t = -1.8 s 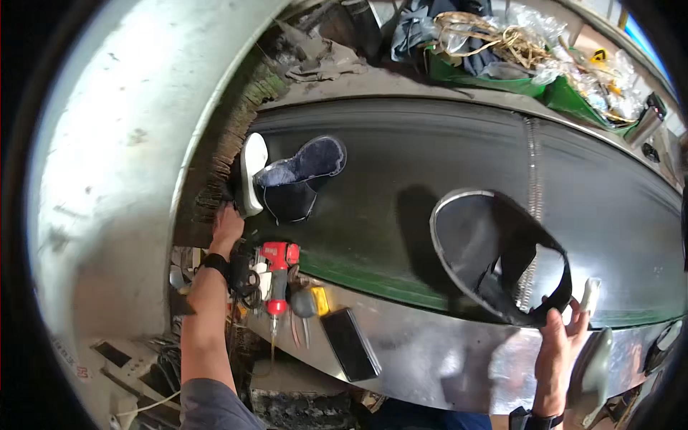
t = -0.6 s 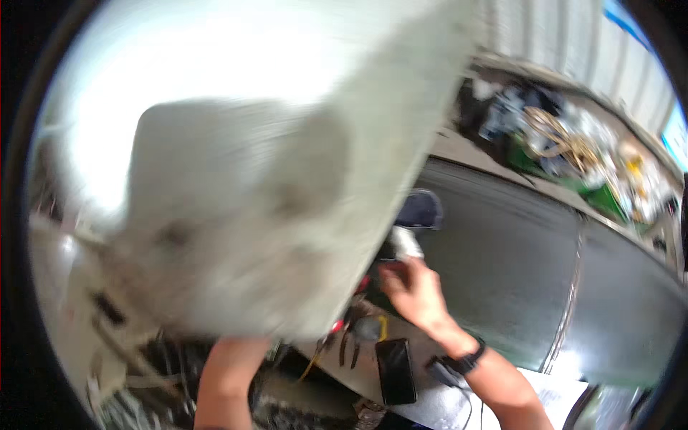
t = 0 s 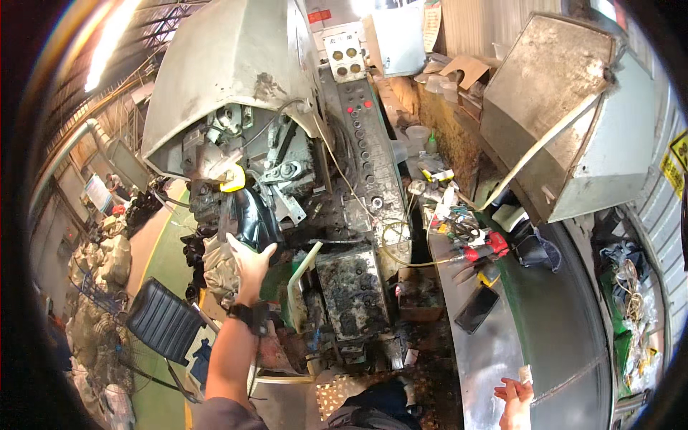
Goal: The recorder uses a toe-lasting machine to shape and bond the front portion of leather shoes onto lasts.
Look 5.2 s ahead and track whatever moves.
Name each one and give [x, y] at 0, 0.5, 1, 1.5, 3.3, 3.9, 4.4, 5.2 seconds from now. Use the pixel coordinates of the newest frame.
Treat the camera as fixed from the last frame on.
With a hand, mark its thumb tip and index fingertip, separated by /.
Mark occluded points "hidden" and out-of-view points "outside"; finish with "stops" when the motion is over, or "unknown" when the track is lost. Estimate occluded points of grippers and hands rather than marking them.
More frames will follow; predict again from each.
fur-lined black shoe upper: [534, 247] [534, 247] [534, 247] [534, 247] [541, 422] [489, 401] [471, 412] [464, 401]
green shoe last with white insole: [510, 218] [510, 218] [510, 218] [510, 218] [525, 387] [478, 426] outside outside
black leather shoe on last: [254, 218] [305, 273] [450, 400] hidden hidden hidden hidden hidden
left hand: [274, 246]/[229, 233] [297, 296]/[301, 288] [437, 355]/[452, 369] [483, 365]/[489, 351] [480, 417]/[490, 423] [528, 367]/[522, 365] [509, 386]/[502, 372] [503, 364]/[493, 357]
right hand: [511, 383]/[508, 378] [433, 358]/[433, 352] [508, 418]/[519, 400] unknown

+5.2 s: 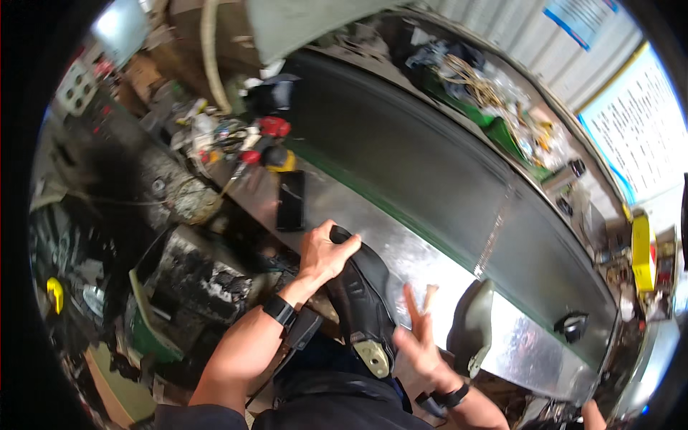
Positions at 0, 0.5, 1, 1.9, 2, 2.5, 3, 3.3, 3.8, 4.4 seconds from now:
fur-lined black shoe upper: [361, 296] [163, 342] [94, 339] [98, 321] [100, 322] [95, 321] [93, 321] [93, 321] [93, 321] [100, 326]
green shoe last with white insole: [372, 355] [161, 425] [94, 387] [101, 357] [103, 358] [101, 360] [101, 360] [101, 360] [101, 360] [103, 354]
left hand: [357, 239]/[341, 239] [117, 295]/[125, 295] [87, 339]/[89, 326] [115, 331]/[119, 324] [117, 330]/[120, 324] [114, 330]/[118, 323] [158, 370]/[151, 365] [154, 374]/[150, 370] [116, 344]/[97, 337] [120, 346]/[94, 342]
right hand: [390, 333]/[407, 292] [189, 317]/[191, 317] [110, 326]/[109, 325] [117, 302]/[118, 302] [118, 300]/[119, 301] [115, 299]/[117, 301] [163, 259]/[175, 259] [166, 261]/[177, 260] [146, 304]/[154, 301] [141, 319]/[148, 317]

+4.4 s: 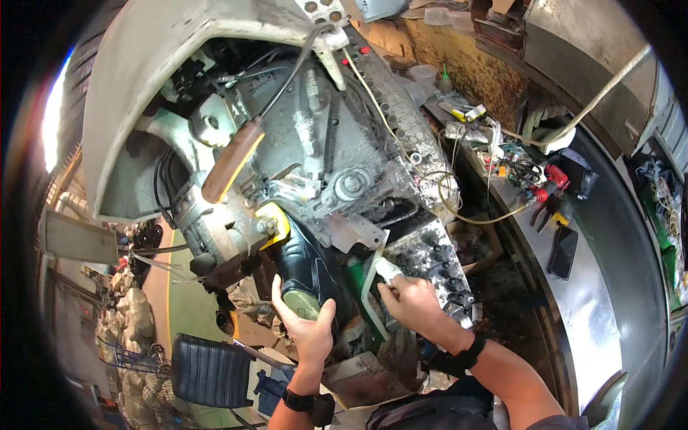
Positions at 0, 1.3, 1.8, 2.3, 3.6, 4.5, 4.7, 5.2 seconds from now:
fur-lined black shoe upper: [303, 263] [305, 264] [296, 263] [299, 266] [404, 392] hidden hidden hidden
green shoe last with white insole: [302, 304] [301, 305] [297, 307] [303, 312] [394, 411] hidden hidden hidden
fur-lined black shoe upper: [575, 174] [575, 174] [575, 174] [575, 174] [575, 174] [575, 174] [575, 174] [616, 209]
left hand: [329, 303]/[277, 276] [328, 304]/[277, 277] [333, 294]/[286, 273] [305, 307]/[305, 294] [348, 425]/[354, 354] [554, 339]/[549, 339] [554, 320]/[546, 326] [609, 242]/[610, 223]
right hand: [384, 288]/[395, 289] [383, 286]/[393, 289] [397, 272]/[411, 276] [318, 324]/[338, 280] [473, 372]/[450, 362] unknown

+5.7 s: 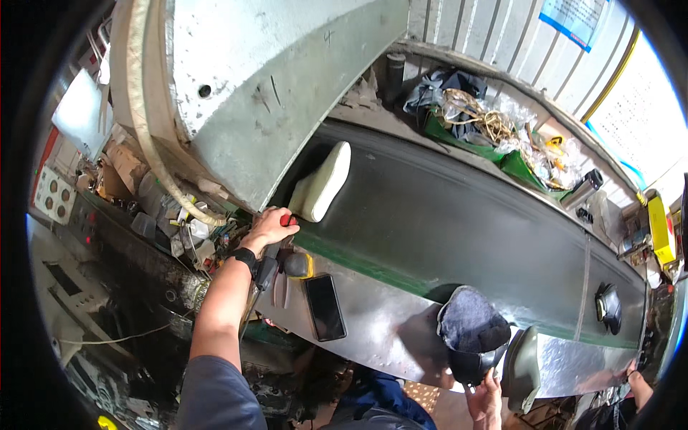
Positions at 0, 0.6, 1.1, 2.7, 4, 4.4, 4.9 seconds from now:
fur-lined black shoe upper: [473, 333] [482, 336] [475, 359] [432, 367] outside outside outside
green shoe last with white insole: [323, 183] [323, 183] [344, 188] [446, 406] outside outside outside
red pneumatic screwdriver: [279, 231] [266, 273] [261, 268] stops
left hand: [297, 231]/[290, 216] [291, 245]/[283, 232] [348, 230]/[327, 187] [431, 319]/[408, 306] outside outside outside
right hand: [493, 370]/[492, 361] [504, 380]/[499, 363] [495, 392]/[494, 381] [432, 415]/[465, 383] outside outside outside/[175, 427]

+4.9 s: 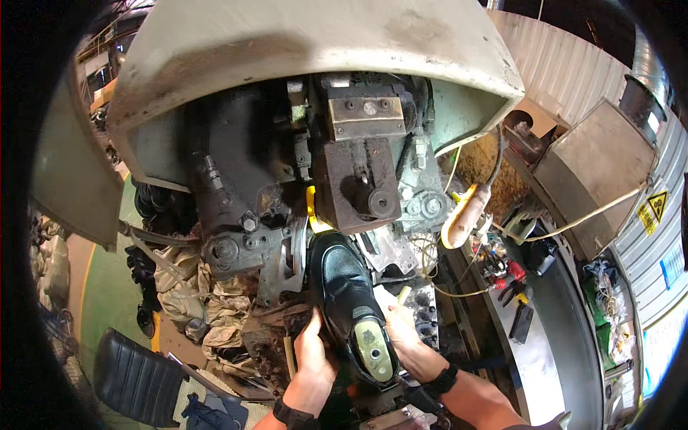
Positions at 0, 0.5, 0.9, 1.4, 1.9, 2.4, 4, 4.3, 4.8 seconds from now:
black leather shoe upper: [543, 255] [543, 255] [543, 255] [543, 255] [543, 255] [543, 255] [584, 342] [570, 377] [563, 403]
left hand: [316, 307]/[334, 306] [314, 310]/[328, 310] [316, 309]/[329, 306] [270, 334]/[275, 333] [271, 373]/[274, 379] [286, 370]/[285, 359] [575, 357]/[581, 357] [567, 351]/[549, 331] [570, 369]/[568, 363]
right hand: [377, 301]/[371, 299] [371, 296]/[366, 291] [370, 296]/[363, 292] [407, 305]/[400, 305] [488, 367]/[486, 366] [495, 378]/[492, 372] [577, 378]/[571, 374] [572, 410]/[566, 404] outside/[562, 429]

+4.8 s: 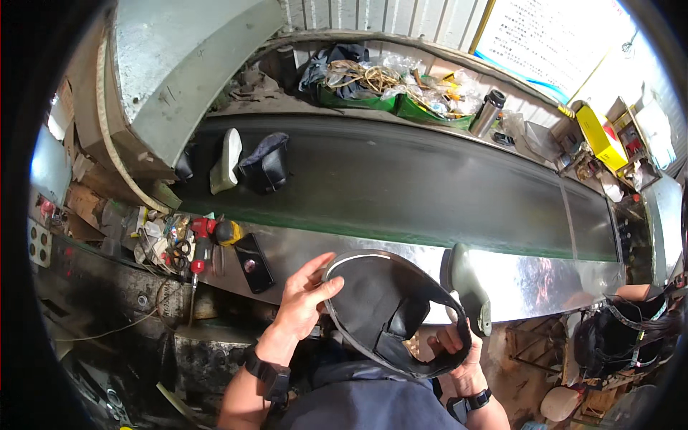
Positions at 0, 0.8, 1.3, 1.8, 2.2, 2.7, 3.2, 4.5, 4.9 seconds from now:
black leather shoe upper: [392, 314] [375, 306] [359, 198] [227, 141] hidden hidden hidden hidden hidden
fur-lined black shoe upper: [265, 162] [265, 162] [265, 162] [265, 162] [265, 162] [265, 162] [367, 214] [363, 301] [365, 298]
green shoe last with white insole: [226, 161] [226, 161] [226, 161] [226, 161] [226, 161] [256, 171] [275, 203] [392, 341] [396, 346]
left hand: [338, 279]/[335, 261] [338, 256]/[337, 248] [207, 175]/[201, 166] [137, 172]/[149, 142] [142, 170]/[150, 143] [251, 180]/[230, 166] [272, 230]/[269, 199] [339, 252]/[328, 256] [355, 263]/[333, 262]
right hand: [468, 319]/[452, 321] [451, 329]/[431, 317] [412, 218]/[435, 202] [258, 126]/[275, 128] [163, 142]/[172, 138] [301, 197]/[328, 201] [400, 233]/[404, 220] [386, 356]/[403, 311] [390, 356]/[394, 317]

